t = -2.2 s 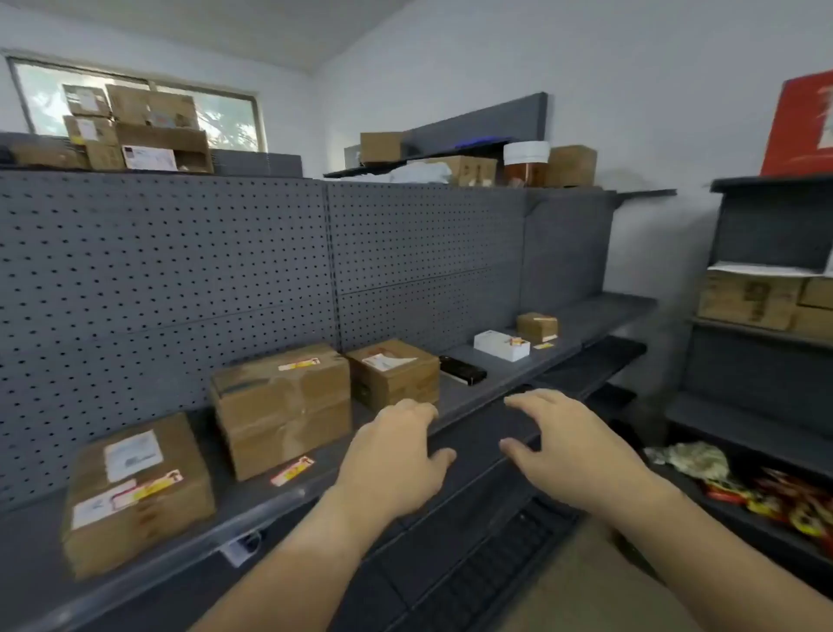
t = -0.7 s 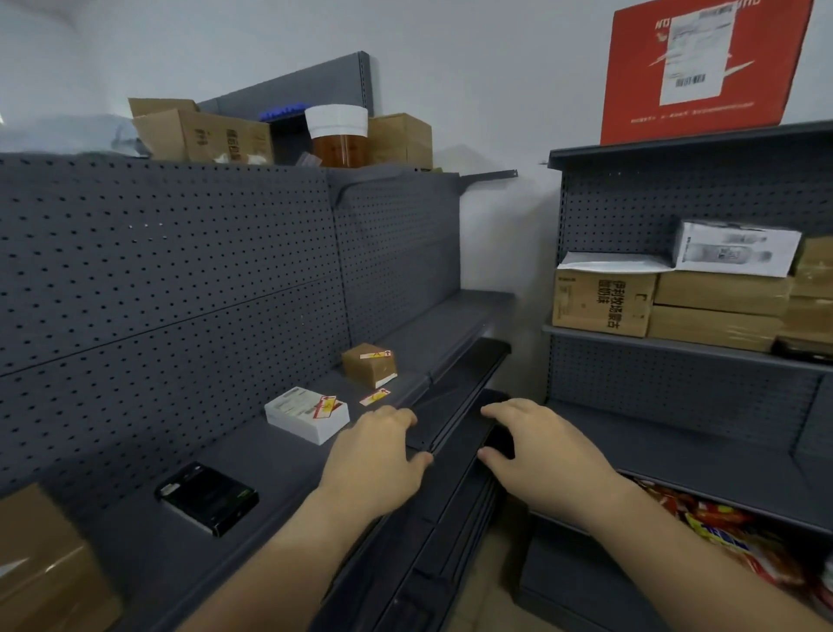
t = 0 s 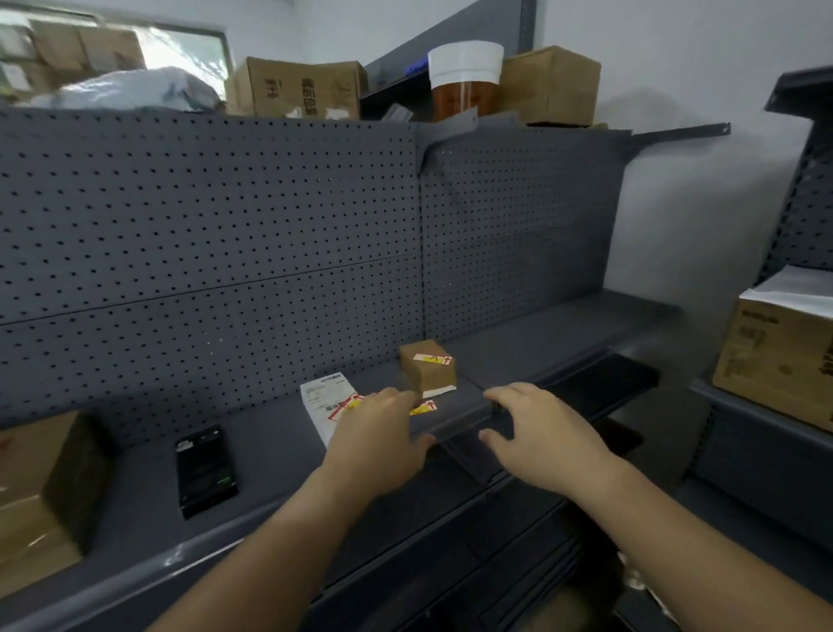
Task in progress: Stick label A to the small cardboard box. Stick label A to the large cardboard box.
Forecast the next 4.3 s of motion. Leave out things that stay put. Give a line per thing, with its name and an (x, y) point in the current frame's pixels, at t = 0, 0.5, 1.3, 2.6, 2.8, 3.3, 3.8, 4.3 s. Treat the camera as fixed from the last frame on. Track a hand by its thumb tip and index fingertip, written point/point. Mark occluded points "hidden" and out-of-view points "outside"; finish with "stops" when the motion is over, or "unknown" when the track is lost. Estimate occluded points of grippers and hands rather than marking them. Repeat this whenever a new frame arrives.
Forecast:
red and yellow label A: (432, 358) (432, 358) (435, 358) (401, 337) (357, 359) (150, 574) hidden hidden
left hand: (438, 431)/(423, 400) (428, 375)/(417, 362) (429, 356)/(424, 356) (379, 354)/(358, 343) (333, 386)/(308, 385) outside unknown
right hand: (477, 425)/(480, 384) (467, 382)/(465, 361) (447, 356)/(444, 353) (419, 330)/(418, 330) (376, 347)/(375, 346) (191, 518)/(191, 518) unknown

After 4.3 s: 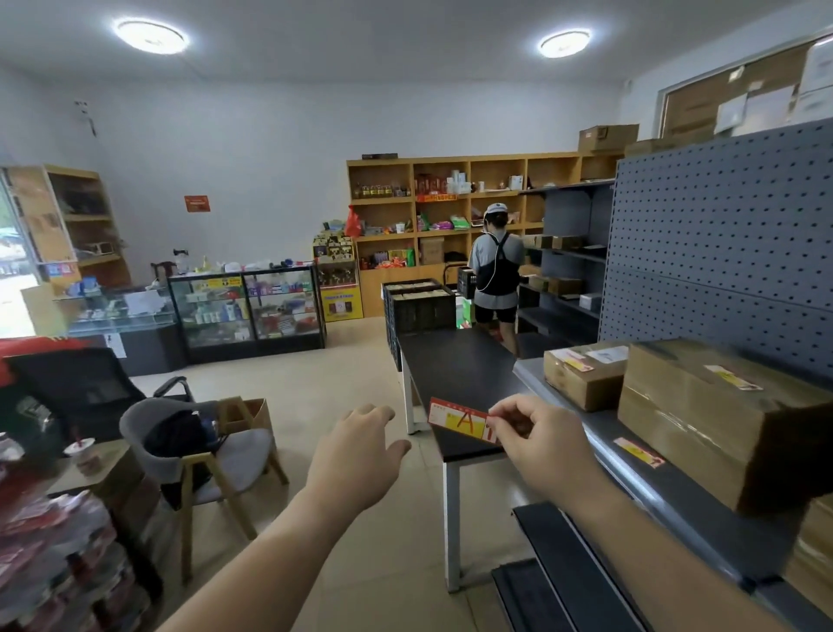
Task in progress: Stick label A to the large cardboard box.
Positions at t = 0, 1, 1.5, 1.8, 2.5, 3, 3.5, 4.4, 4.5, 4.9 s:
red and yellow label A: (463, 421) (498, 328) (560, 332) (546, 346) (540, 369) (544, 375) (540, 376) (535, 375) (531, 370) (518, 359)
left hand: (408, 434)/(395, 406) (480, 340)/(481, 331) (542, 352)/(550, 344) (533, 370)/(542, 362) (533, 394)/(540, 386) (538, 393)/(543, 387) (531, 388)/(537, 388) (531, 382)/(536, 382) (531, 378)/(537, 375) (538, 331)/(550, 322)
right hand: (492, 422)/(488, 417) (513, 336)/(512, 334) (576, 343)/(578, 340) (562, 357)/(561, 356) (554, 383)/(555, 381) (556, 389)/(558, 386) (556, 388)/(556, 385) (549, 385)/(560, 383) (548, 378)/(559, 376) (544, 331)/(562, 327)

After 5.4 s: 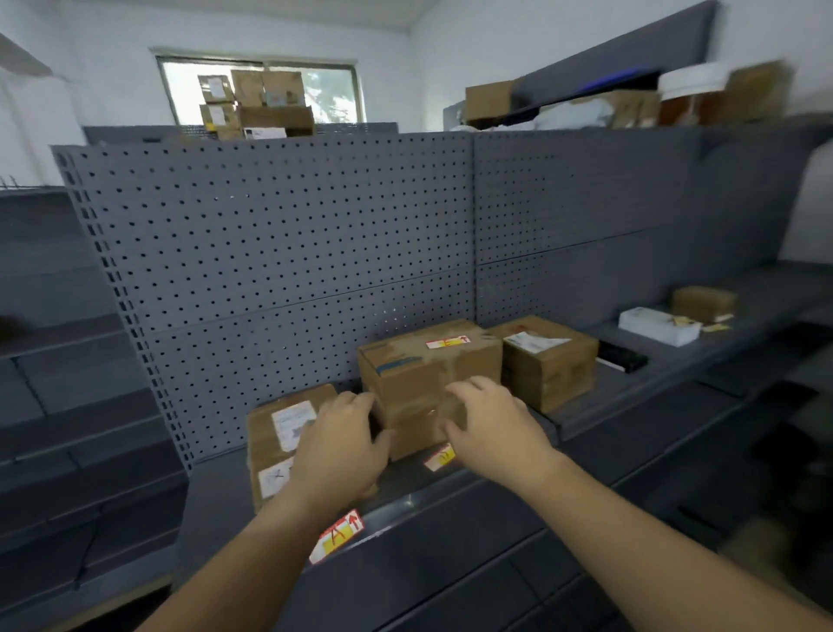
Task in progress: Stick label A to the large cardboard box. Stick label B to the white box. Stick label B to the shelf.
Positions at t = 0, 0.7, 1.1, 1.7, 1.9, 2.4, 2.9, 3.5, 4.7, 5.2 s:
red and yellow label B: (682, 322) (682, 322) (682, 322) (682, 322) (682, 322) (682, 322) (682, 322) (680, 323) (682, 299) (722, 328)
left hand: (392, 426)/(377, 402) (772, 426)/(748, 386) outside outside outside (807, 304)/(790, 297) (715, 316)/(698, 311) (692, 318)/(681, 321) (674, 305)/(654, 299) (752, 350)/(736, 352)
right hand: (442, 412)/(445, 379) outside outside outside outside outside (733, 312)/(719, 305) (690, 308)/(682, 306) (695, 290)/(697, 288) (725, 315)/(728, 312)

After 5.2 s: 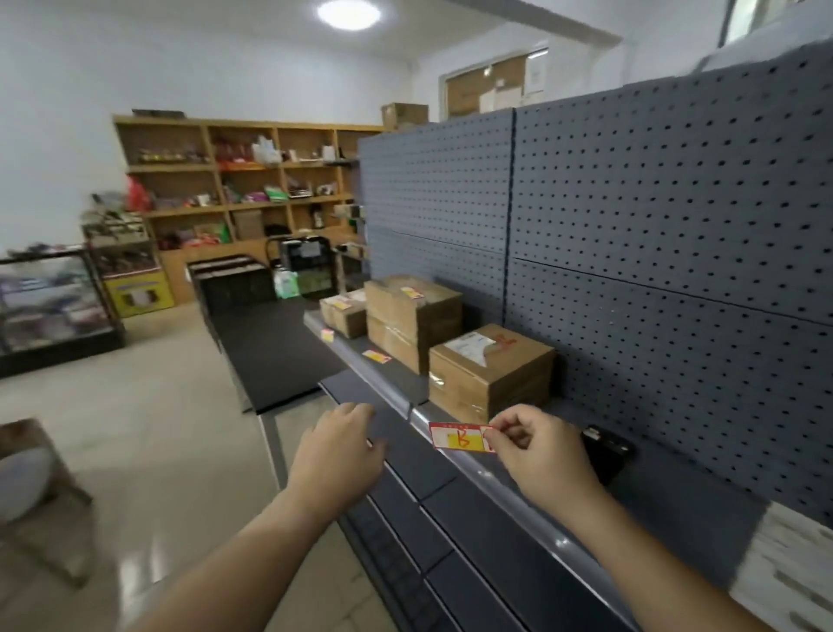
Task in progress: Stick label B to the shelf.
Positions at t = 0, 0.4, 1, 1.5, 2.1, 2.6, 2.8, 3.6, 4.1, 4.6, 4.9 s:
red and yellow label B: (462, 438) (268, 401) (223, 349) (296, 303) (337, 317) (351, 352) (353, 355) (355, 356) (353, 352) (357, 365) (353, 360)
left hand: (388, 436)/(377, 416) (202, 413)/(196, 390) (181, 364)/(178, 346) (272, 315)/(273, 306) (334, 335)/(342, 328) (344, 373)/(351, 361) (345, 373)/(354, 360) (347, 361)/(356, 360) (350, 372)/(356, 365) (346, 368)/(354, 364) (344, 363)/(355, 359)
right hand: (487, 436)/(493, 438) (287, 394)/(288, 393) (237, 345)/(236, 343) (308, 302)/(307, 300) (346, 322)/(343, 321) (360, 357)/(357, 356) (360, 360)/(358, 360) (364, 364)/(362, 362) (366, 359)/(363, 358) (371, 371)/(370, 372) (365, 365)/(374, 368)

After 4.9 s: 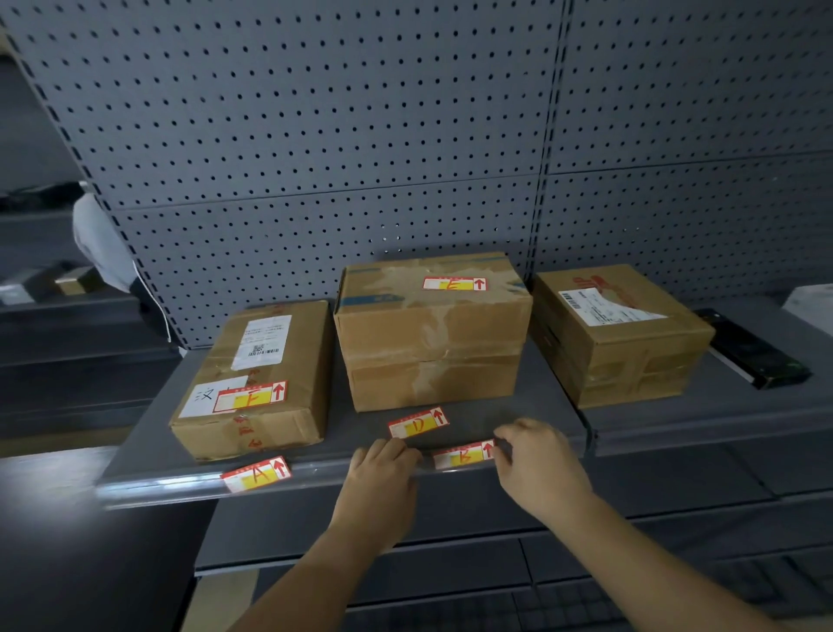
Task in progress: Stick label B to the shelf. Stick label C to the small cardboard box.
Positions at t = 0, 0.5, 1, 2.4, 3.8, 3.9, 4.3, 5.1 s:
left hand: (419, 477)/(427, 454) (491, 403)/(482, 379) outside outside outside outside outside outside
right hand: (492, 443)/(494, 435) (543, 402)/(546, 378) outside outside outside outside outside outside

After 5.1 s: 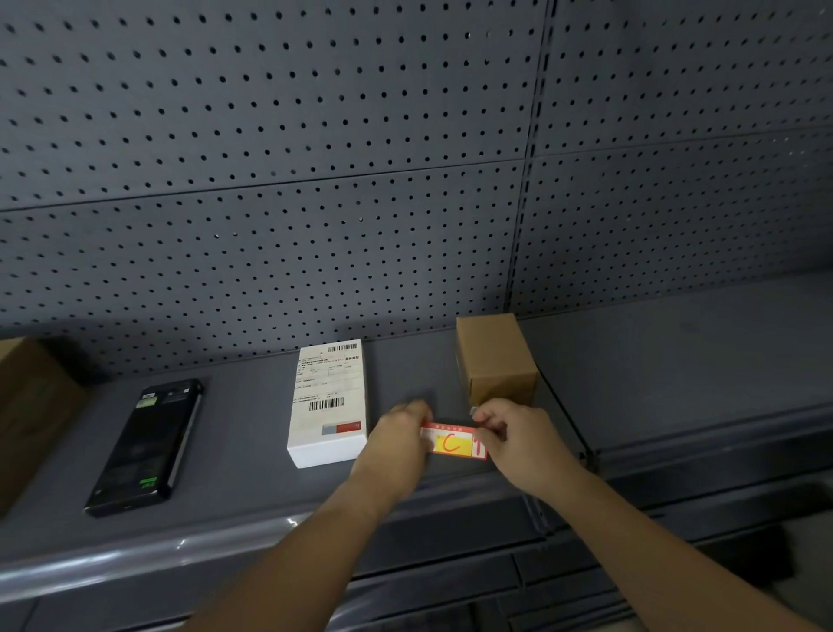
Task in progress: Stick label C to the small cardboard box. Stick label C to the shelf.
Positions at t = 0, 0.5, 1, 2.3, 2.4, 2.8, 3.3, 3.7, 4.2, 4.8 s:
red and yellow label C: (454, 442) (443, 412) (187, 510) outside outside outside outside outside outside outside
left hand: (426, 435)/(430, 420) (387, 436)/(384, 408) outside/(36, 611) outside outside outside outside outside outside outside
right hand: (477, 433)/(472, 422) (473, 412)/(467, 414) (206, 512)/(193, 523) outside outside outside outside outside outside outside

